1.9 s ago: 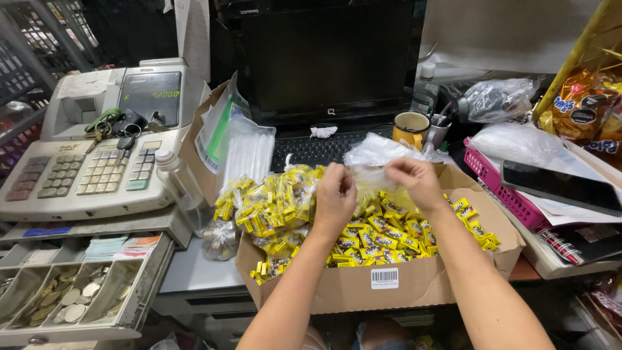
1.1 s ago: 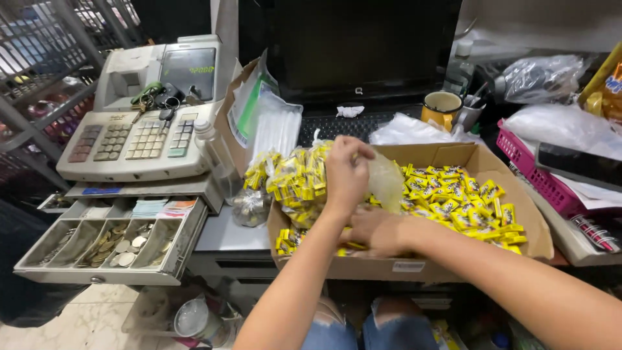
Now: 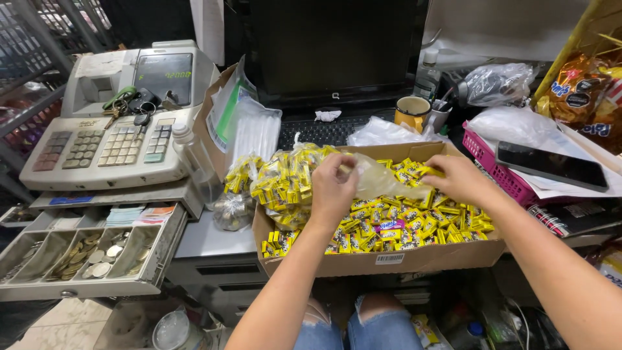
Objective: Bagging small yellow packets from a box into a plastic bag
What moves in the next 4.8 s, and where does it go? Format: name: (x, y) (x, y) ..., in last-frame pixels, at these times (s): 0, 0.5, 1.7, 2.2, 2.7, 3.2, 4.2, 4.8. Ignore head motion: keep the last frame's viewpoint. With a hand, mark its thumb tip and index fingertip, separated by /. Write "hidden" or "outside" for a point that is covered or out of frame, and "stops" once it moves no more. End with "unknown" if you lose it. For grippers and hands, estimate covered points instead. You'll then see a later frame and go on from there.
clear plastic bag: (379, 180) (389, 203) (373, 175) (369, 180) (371, 181) (376, 199) (389, 188) (394, 193)
small yellow packet: (429, 172) (375, 168) hidden hidden hidden hidden hidden hidden
left hand: (354, 172)/(359, 164) (366, 195)/(378, 187) (350, 169)/(357, 152) (350, 174)/(356, 150) (356, 170)/(359, 147) (361, 178)/(368, 152) (359, 186)/(367, 155) (379, 188)/(373, 157)
right hand: (424, 181)/(425, 169) (377, 175)/(369, 163) (380, 231)/(373, 224) (424, 212)/(423, 192) (433, 198)/(421, 175) (371, 186)/(366, 161) (441, 196)/(438, 186) (389, 149)/(390, 135)

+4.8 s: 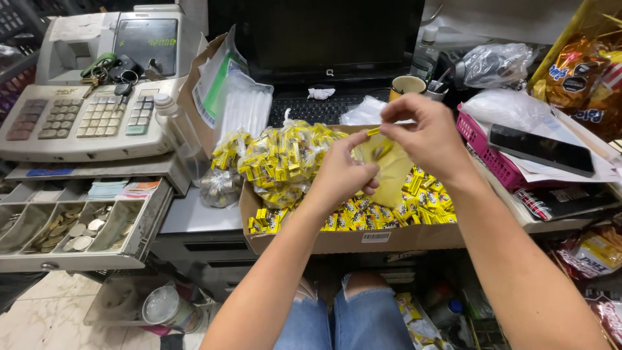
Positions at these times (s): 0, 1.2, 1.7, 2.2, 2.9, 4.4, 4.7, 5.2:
clear plastic bag: (385, 173) (368, 170) (375, 173) (369, 163) (367, 167) (363, 169) (366, 169) (369, 168)
left hand: (370, 168)/(365, 136) (357, 159)/(349, 126) (366, 168)/(361, 134) (353, 159)/(346, 125) (351, 160)/(346, 124) (345, 162)/(337, 129) (348, 163)/(341, 128) (355, 165)/(348, 125)
right hand: (382, 128)/(383, 113) (415, 202)/(411, 193) (388, 140)/(400, 119) (398, 127)/(399, 122) (410, 154)/(408, 145) (417, 188)/(409, 186) (410, 197)/(408, 189) (411, 169)/(417, 153)

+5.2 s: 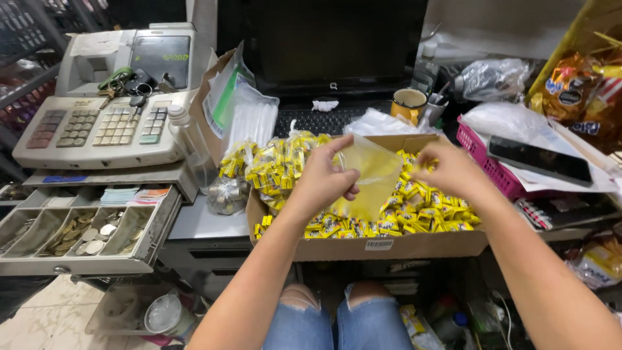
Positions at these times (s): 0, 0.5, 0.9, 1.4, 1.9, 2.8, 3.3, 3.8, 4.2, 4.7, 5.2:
clear plastic bag: (370, 177) (367, 178) (370, 177) (372, 180) (376, 179) (372, 187) (368, 185) (365, 184) (366, 185) (375, 192) (370, 192)
left hand: (357, 173)/(350, 135) (348, 172)/(343, 137) (354, 174)/(349, 140) (357, 177)/(354, 140) (360, 179)/(358, 144) (369, 183)/(357, 146) (362, 180)/(350, 142) (355, 181)/(345, 145) (355, 181)/(345, 146) (370, 185)/(361, 147) (363, 182)/(350, 146)
right hand: (412, 178)/(417, 163) (407, 193)/(414, 172) (416, 188)/(413, 191) (390, 152)/(398, 127) (421, 196)/(417, 196) (377, 148)/(370, 143) (383, 203)/(381, 190) (405, 200)/(401, 200) (415, 207)/(412, 198) (369, 154)/(374, 144) (360, 154)/(362, 145)

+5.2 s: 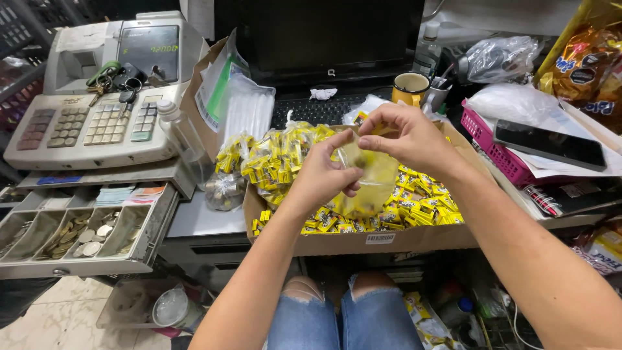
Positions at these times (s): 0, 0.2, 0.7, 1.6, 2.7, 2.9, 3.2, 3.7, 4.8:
clear plastic bag: (369, 181) (366, 178) (364, 172) (371, 179) (362, 174) (369, 177) (366, 179) (358, 175) (360, 178)
small yellow packet: hidden hidden hidden hidden (414, 156) (414, 115) (365, 125) hidden hidden
left hand: (363, 171)/(348, 133) (355, 172)/(345, 137) (355, 167)/(342, 129) (360, 175)/(350, 134) (348, 172)/(339, 135) (359, 176)/(350, 138) (356, 174)/(345, 138) (346, 173)/(337, 139) (346, 175)/(338, 141)
right hand: (359, 141)/(360, 132) (360, 145)/(359, 143) (390, 197)/(390, 196) (373, 128)/(374, 119) (407, 172)/(410, 160) (399, 128)/(403, 113) (356, 137)/(359, 124) (369, 196)/(369, 189) (382, 201)/(385, 177)

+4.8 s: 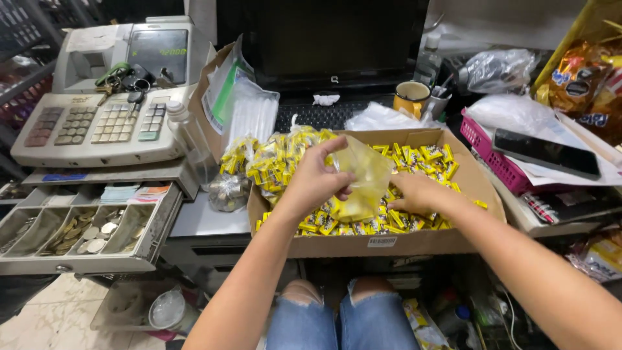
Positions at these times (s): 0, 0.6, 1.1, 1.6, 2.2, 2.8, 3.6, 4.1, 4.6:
right hand: (383, 205)/(386, 182) (401, 210)/(398, 194) (404, 196)/(407, 180) (373, 158)/(385, 139) (410, 171)/(407, 165) (408, 187)/(411, 179) (397, 157)/(393, 148) (395, 187)/(397, 185) (385, 156)/(395, 142)

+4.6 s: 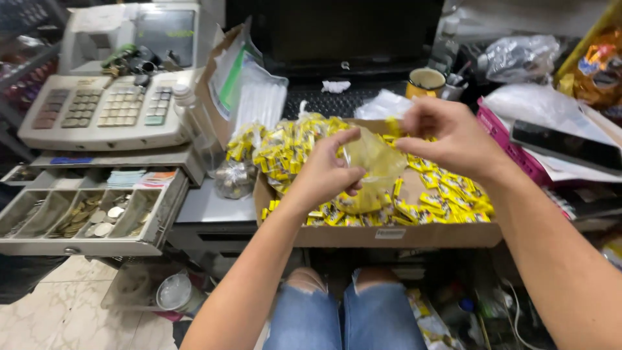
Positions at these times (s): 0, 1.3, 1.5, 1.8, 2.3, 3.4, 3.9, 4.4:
clear plastic bag: (371, 173) (361, 163) (347, 160) (346, 176) (351, 167) (391, 198) (387, 198) (384, 204)
left hand: (363, 172)/(356, 128) (340, 142)/(402, 182) (371, 161)/(388, 170) (364, 176)/(385, 181) (379, 175)/(371, 176) (385, 174)/(398, 171) (384, 178)/(384, 177) (381, 182)/(379, 185)
right hand: (395, 146)/(406, 131) (363, 165)/(371, 187) (367, 193)/(365, 207) (410, 187)/(403, 209) (402, 187)/(388, 182) (387, 175)/(385, 166) (387, 183)/(406, 163) (386, 186)/(397, 171)

